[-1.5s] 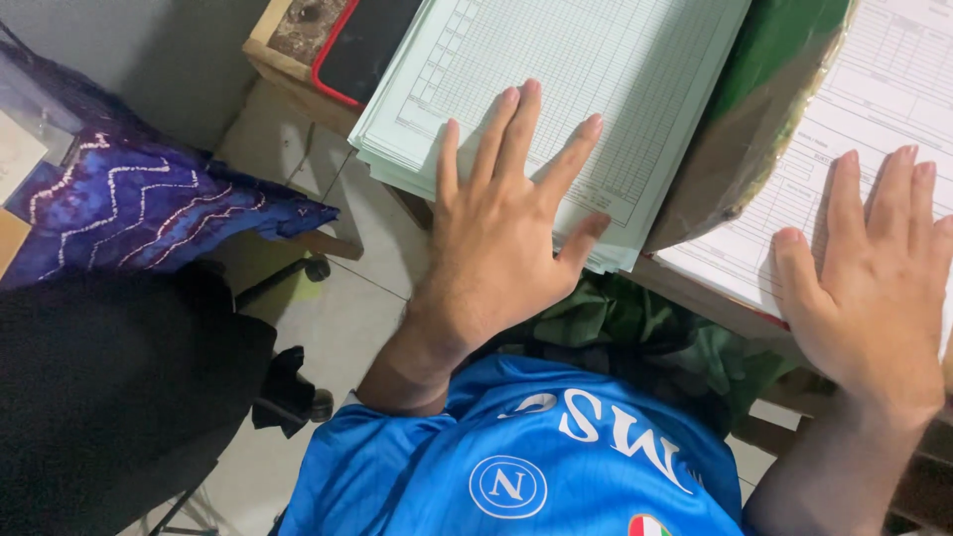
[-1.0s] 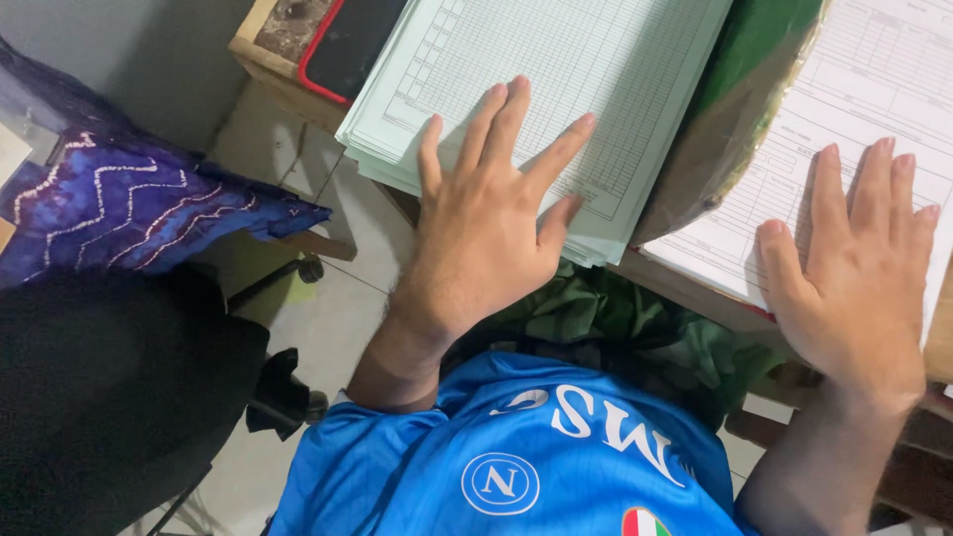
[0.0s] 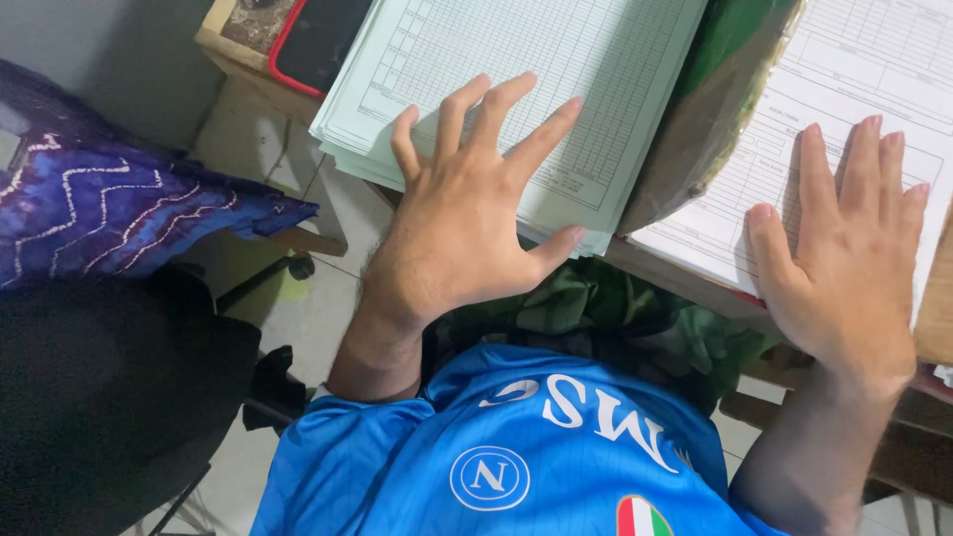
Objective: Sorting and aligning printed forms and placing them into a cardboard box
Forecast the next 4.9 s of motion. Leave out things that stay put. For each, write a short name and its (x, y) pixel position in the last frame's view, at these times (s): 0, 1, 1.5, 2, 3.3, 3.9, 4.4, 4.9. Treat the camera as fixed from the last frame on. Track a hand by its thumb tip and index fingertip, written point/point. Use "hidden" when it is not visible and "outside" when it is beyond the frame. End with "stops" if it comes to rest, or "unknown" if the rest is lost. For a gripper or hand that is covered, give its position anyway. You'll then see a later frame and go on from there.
pale green grid form: (529, 71) (514, 50) (542, 69) outside (855, 149) (845, 148) (838, 146) (830, 146)
left hand: (576, 234)/(577, 108) (542, 121)/(532, 72) (588, 210)/(546, 192) (903, 479)/(916, 440) (767, 280)/(834, 222) (771, 298)/(814, 213) stops
right hand: (765, 207)/(813, 129) (764, 207)/(812, 129) (781, 213)/(832, 134) (865, 464)/(948, 472) (904, 307)/(909, 302) (909, 311)/(904, 297) (898, 322)/(906, 298) (905, 336)/(887, 313)

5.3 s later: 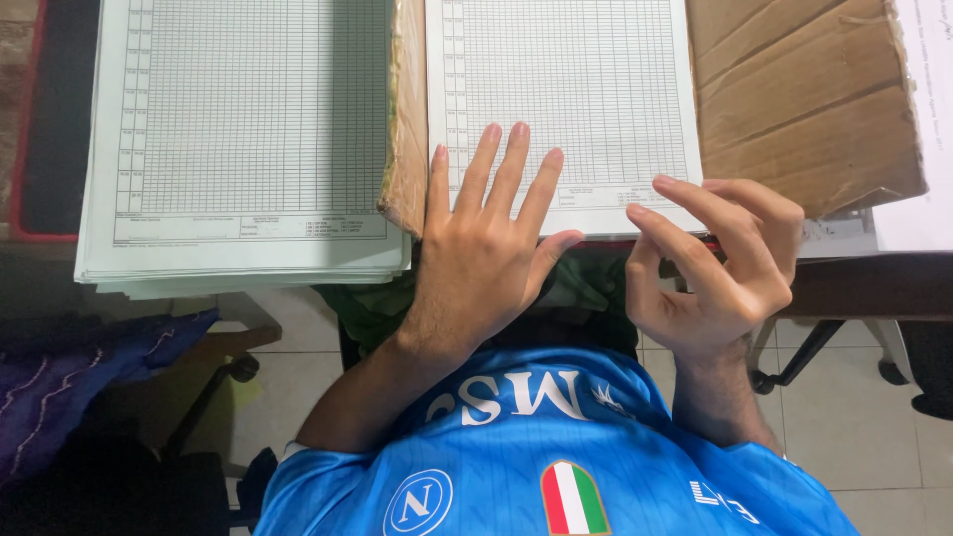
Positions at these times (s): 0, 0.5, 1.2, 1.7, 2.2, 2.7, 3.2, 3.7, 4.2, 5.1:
white printed receipt sheet: (931, 127) (931, 127) (931, 127) (931, 127) (947, 137) outside (809, 71) (594, 70) (566, 57) (562, 45)
left hand: (581, 235)/(558, 152) (561, 221)/(553, 154) (567, 177)/(564, 91) (614, 196)/(611, 88) (624, 202)/(577, 80) (620, 208)/(584, 93) (645, 228)/(663, 213) (481, 229)/(509, 217) (528, 218)/(546, 192) (540, 225)/(541, 184)
right hand: (657, 217)/(632, 209) (556, 195)/(548, 126) (574, 177)/(592, 84) (640, 304)/(646, 249) (900, 248)/(936, 213) outside (776, 224)/(777, 225) (622, 239)/(616, 235) (597, 218)/(576, 201) (572, 221)/(562, 192)

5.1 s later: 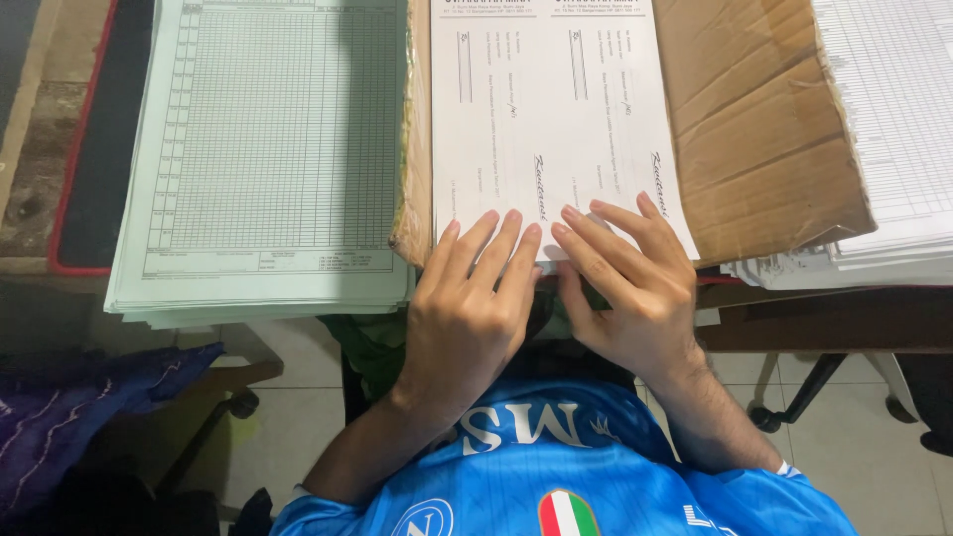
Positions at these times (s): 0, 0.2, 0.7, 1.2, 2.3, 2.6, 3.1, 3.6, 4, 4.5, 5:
pale green grid form: (268, 127) (268, 127) (268, 127) (268, 127) (268, 127) (268, 127) (268, 127) (265, 171) (179, 180) (569, 154) (560, 151)
left hand: (537, 262)/(537, 225) (554, 271)/(540, 220) (556, 249)/(548, 208) (544, 224)/(537, 153) (540, 447)/(543, 379) (381, 290)/(314, 219) (366, 259)/(302, 189) (211, 260)/(195, 220) (174, 245)/(175, 278) (551, 315)/(568, 290) (600, 263)/(610, 245)
right hand: (567, 258)/(556, 232) (582, 275)/(578, 244) (549, 209)/(531, 153) (553, 210)/(534, 143) (562, 228)/(576, 145) (571, 234)/(578, 154) (571, 236)/(575, 155) (566, 237)/(576, 155) (571, 238)/(575, 156) (579, 232)/(572, 204) (645, 278)/(654, 273)

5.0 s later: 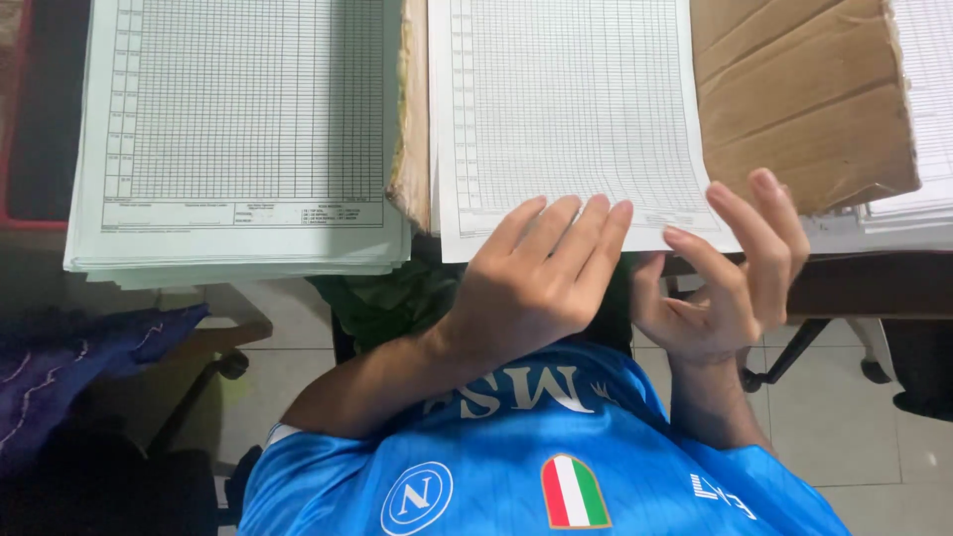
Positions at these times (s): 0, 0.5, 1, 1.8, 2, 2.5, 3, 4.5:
pale green grid form: (573, 97) (570, 84) (565, 82) (565, 77) (566, 76) (565, 75) (565, 78) (572, 43)
left hand: (614, 225)/(626, 206) (589, 199)/(607, 175) (596, 209)/(597, 172) (598, 222)/(596, 174) (600, 221)/(595, 176) (598, 220)/(593, 179) (608, 228)/(590, 175) (564, 221)/(580, 169)
right hand: (660, 243)/(671, 237) (661, 204)/(637, 195) (660, 203)/(634, 188) (656, 203)/(633, 195) (656, 204)/(631, 196) (655, 204)/(628, 195) (634, 223)/(622, 201) (580, 163)/(567, 112)

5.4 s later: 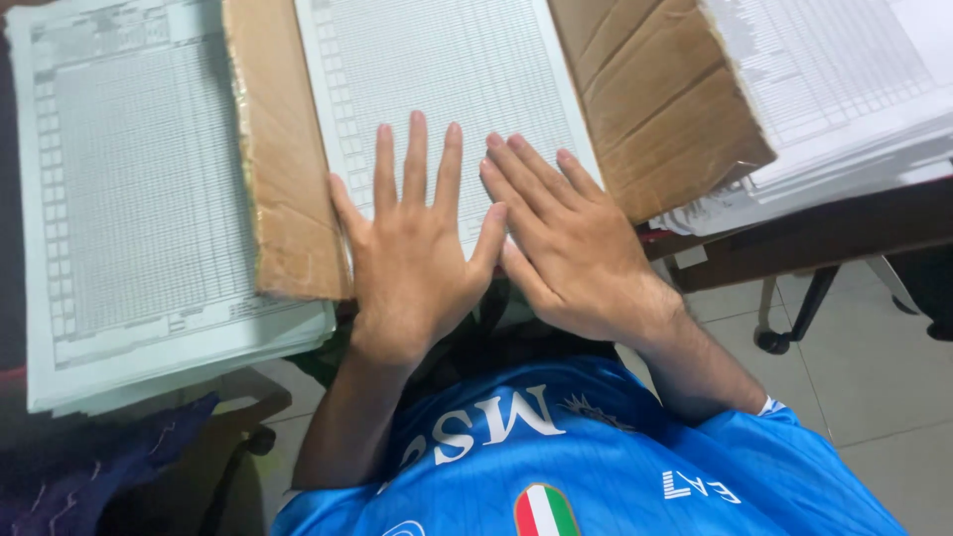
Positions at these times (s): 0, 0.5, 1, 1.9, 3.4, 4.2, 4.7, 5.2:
white printed table form: (826, 60) (826, 60) (826, 60) (865, 4) (435, 99) stops
left hand: (506, 208)/(458, 121) (513, 214)/(472, 124) (517, 213)/(476, 124) (516, 220)/(473, 131) (440, 243)/(451, 218) (468, 257)/(455, 211) (467, 260)/(459, 218) (467, 263)/(460, 219)
right hand: (496, 247)/(482, 160) (839, 187)/(819, 173) (742, 152)/(775, 55) (937, 53)/(950, 1) (513, 230)/(496, 223) (508, 242)/(490, 223) stops

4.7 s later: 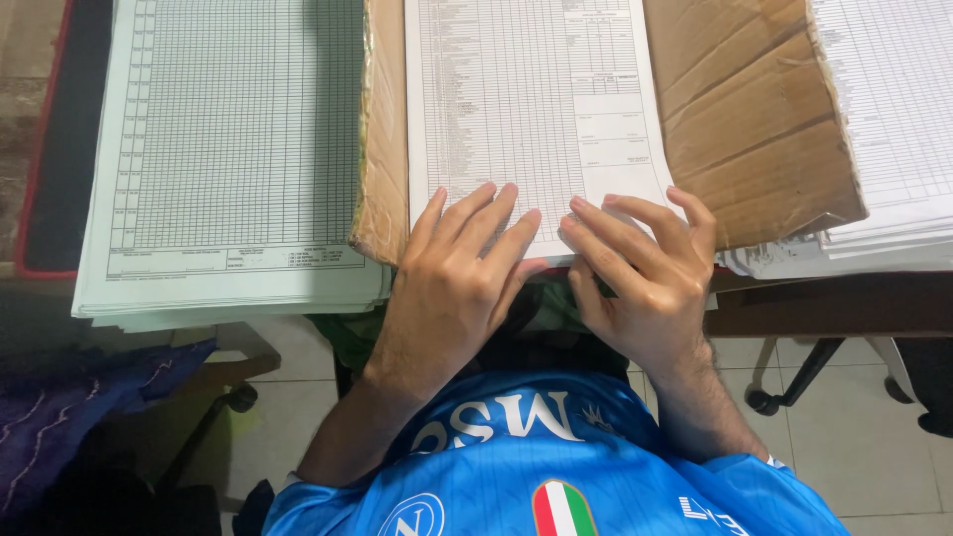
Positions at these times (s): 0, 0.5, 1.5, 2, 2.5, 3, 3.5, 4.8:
white printed table form: (530, 101) (533, 99) (537, 93) (535, 91) stops
left hand: (534, 256)/(536, 214) (532, 260)/(535, 215) (531, 261)/(536, 212) (533, 262)/(537, 203) (532, 260)/(536, 200) (544, 273)/(539, 198) (533, 233)/(528, 163) (538, 238)/(519, 146)
right hand: (577, 246)/(567, 226) (574, 251)/(566, 229) (579, 248)/(562, 239) (579, 249)/(562, 237) (578, 246)/(560, 234) (579, 243)/(568, 206) (546, 211)/(540, 151) (543, 187)/(558, 107)

